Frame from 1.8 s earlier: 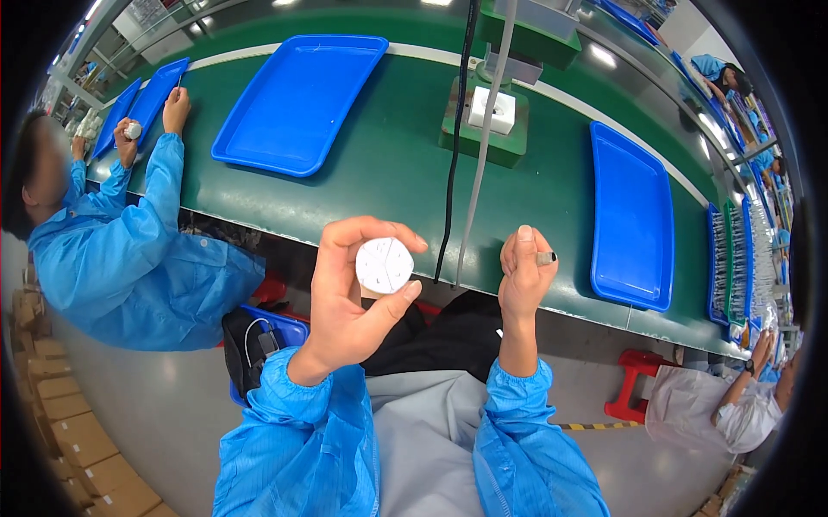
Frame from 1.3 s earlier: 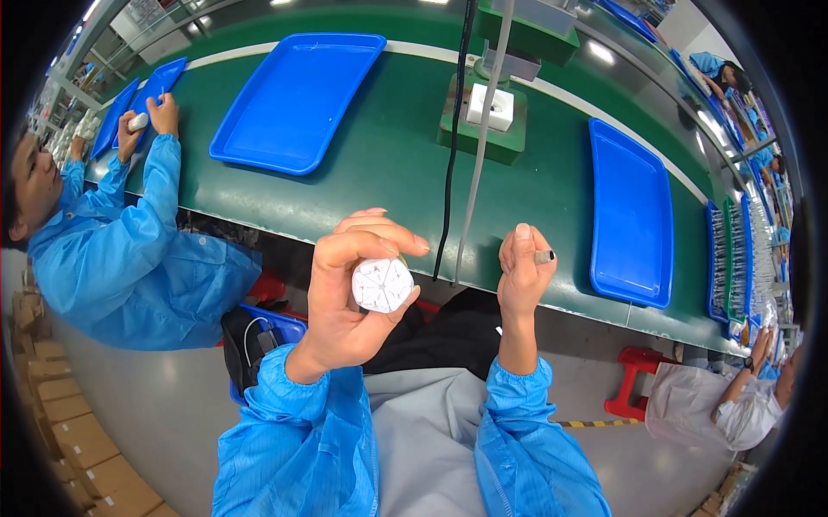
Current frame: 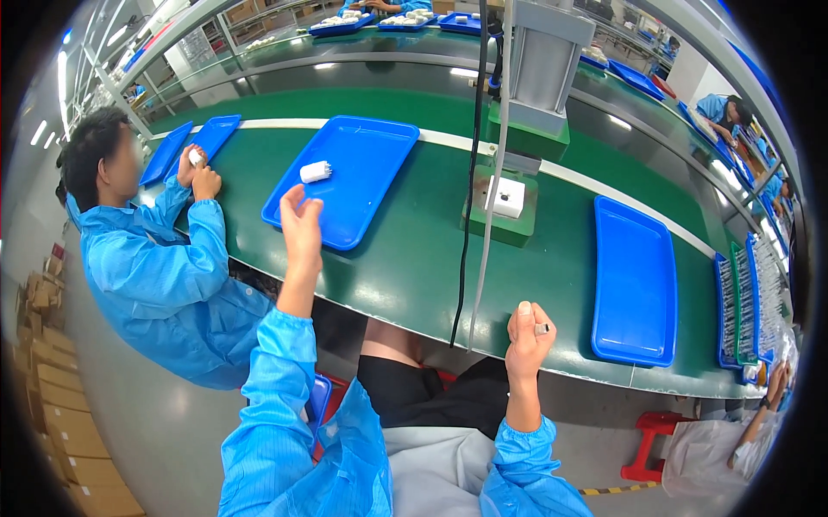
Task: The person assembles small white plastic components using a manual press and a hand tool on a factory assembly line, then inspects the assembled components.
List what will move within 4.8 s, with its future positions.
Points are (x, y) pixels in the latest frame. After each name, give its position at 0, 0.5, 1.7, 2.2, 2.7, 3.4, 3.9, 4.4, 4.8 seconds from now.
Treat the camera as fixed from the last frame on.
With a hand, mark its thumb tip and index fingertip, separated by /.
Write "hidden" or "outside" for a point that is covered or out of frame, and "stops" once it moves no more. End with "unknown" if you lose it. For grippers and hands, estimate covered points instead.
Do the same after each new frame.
slim metal hand tool: (541, 330) (539, 329) (535, 353) (535, 354) (536, 355) (542, 351) (585, 303) (589, 284) (581, 285)
left hand: (318, 200)/(301, 184) (417, 195)/(419, 183) (447, 188)/(449, 185) (446, 188)/(450, 185) (447, 188)/(450, 186) stops
right hand: (525, 303)/(524, 332) (522, 304)/(525, 333) (514, 323)/(520, 351) (516, 324)/(522, 352) (516, 325)/(522, 352) (522, 323)/(527, 351) (566, 283)/(559, 314) (575, 263)/(570, 289) (565, 265)/(565, 291)

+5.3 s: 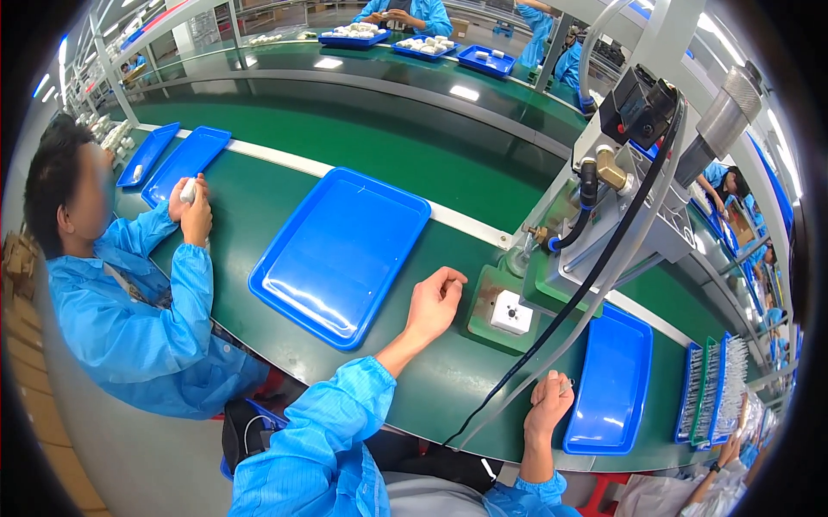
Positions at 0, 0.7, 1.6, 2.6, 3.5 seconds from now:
slim metal hand tool: (567, 384) (560, 382) (542, 374) (528, 360) (529, 362)
left hand: (457, 282)/(461, 283) (455, 513)/(491, 502) unknown
right hand: (554, 370)/(550, 393) (549, 366)/(548, 391) (535, 360)/(531, 383) (526, 352)/(517, 365) (527, 355)/(518, 369)

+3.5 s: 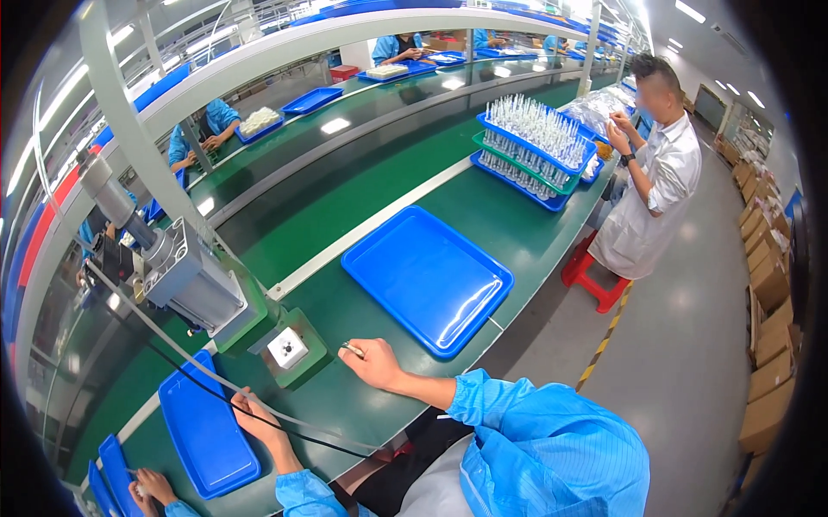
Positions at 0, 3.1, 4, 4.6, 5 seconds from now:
slim metal hand tool: (352, 349) (371, 338) (376, 333) stops
right hand: (341, 350)/(355, 360) (354, 341)/(376, 351) (358, 336)/(382, 345) stops

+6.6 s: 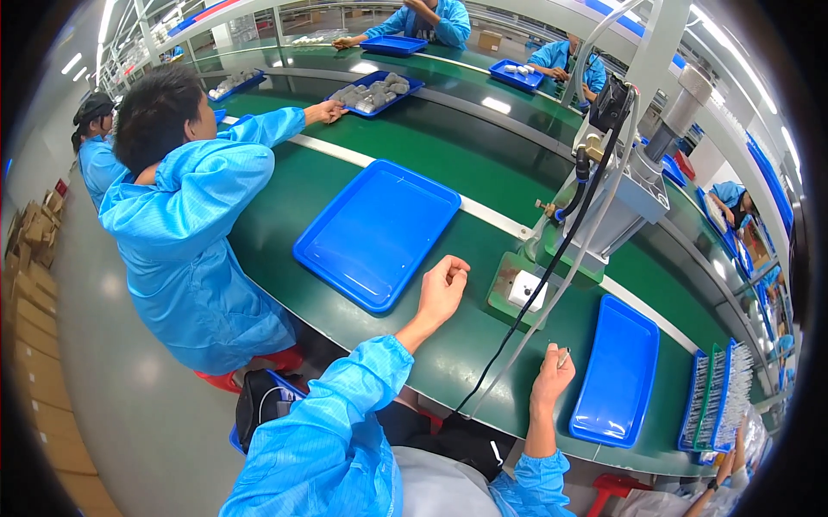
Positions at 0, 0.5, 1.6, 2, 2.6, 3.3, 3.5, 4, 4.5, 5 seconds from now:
white component bundle with yellow band: hidden hidden hidden hidden hidden (341, 156) (371, 203) (423, 295) (448, 319) (451, 321)
left hand: (462, 270)/(466, 269) (463, 268)/(466, 268) (464, 268)/(466, 267) (464, 270)/(467, 269) (359, 166)/(349, 155) (337, 159)/(333, 149) (370, 205)/(381, 183) (437, 309)/(442, 274) (450, 323)/(453, 308) (445, 324)/(449, 313)
right hand: (552, 344)/(554, 369) (553, 343)/(555, 367) (555, 343)/(555, 366) (556, 344)/(554, 367) (552, 342)/(553, 366) (547, 343)/(546, 368) (560, 344)/(550, 355) (572, 344)/(556, 339) (565, 340)/(548, 342) (563, 341)/(546, 344)

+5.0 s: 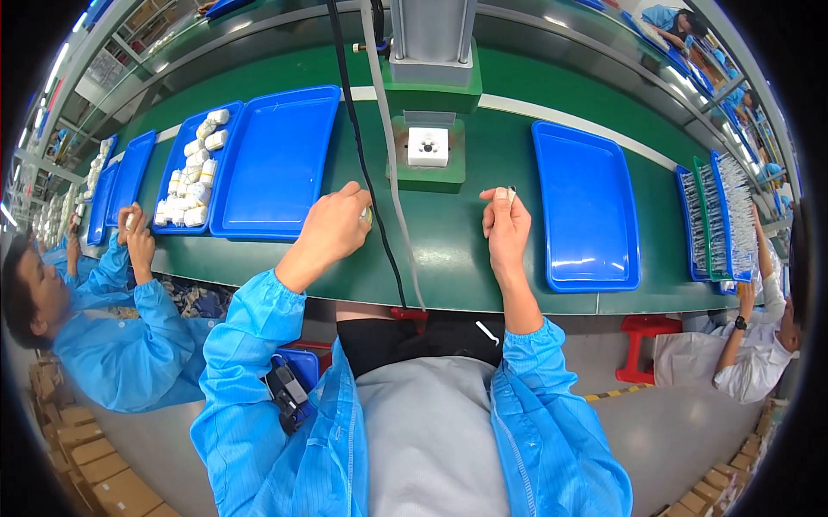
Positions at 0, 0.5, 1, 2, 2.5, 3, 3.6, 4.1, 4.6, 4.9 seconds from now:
white component bundle with yellow band: (366, 217) (347, 212) (315, 240) (313, 248) (311, 245) (307, 255) (336, 286) (316, 277) (305, 287) (296, 287)
left hand: (362, 223)/(361, 210) (358, 228)/(348, 200) (308, 247)/(330, 201) (271, 242)/(325, 197) (273, 235)/(326, 196) (272, 251)/(329, 198) (369, 304)/(343, 245) (321, 298)/(307, 225) (260, 280)/(296, 239) (255, 285)/(298, 227)

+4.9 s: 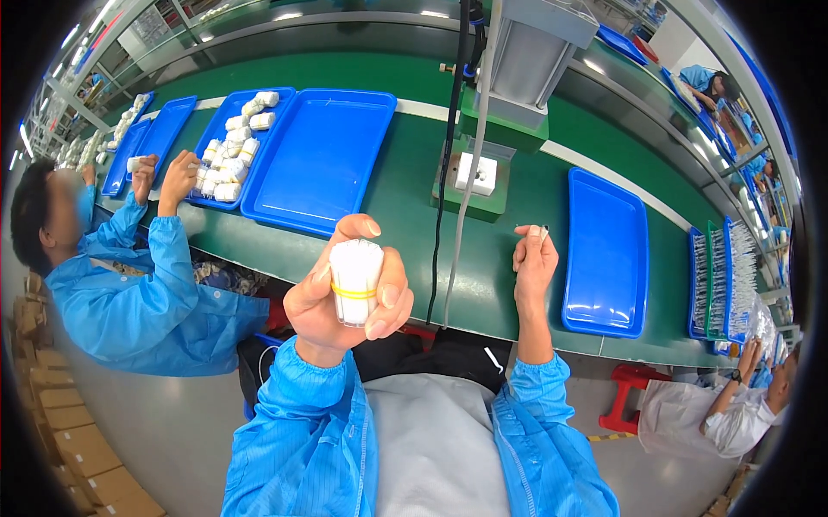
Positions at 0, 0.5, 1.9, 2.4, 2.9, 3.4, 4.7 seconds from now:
slim metal hand tool: (543, 233) (543, 233) (536, 288) (531, 300) (561, 281) (524, 291) hidden
white component bundle with yellow band: (356, 282) (356, 268) (437, 289) (436, 302) (403, 290) (339, 192) (337, 204)
left hand: (312, 272)/(369, 224) (315, 248)/(382, 210) (463, 304)/(470, 270) (456, 317)/(467, 276) (379, 281)/(429, 242) (340, 195)/(330, 171) (315, 180)/(315, 164)
right hand: (534, 227)/(517, 231) (535, 226)/(517, 231) (597, 257)/(550, 304) (587, 271)/(536, 317) (624, 254)/(582, 293) (549, 263)/(530, 294) unknown

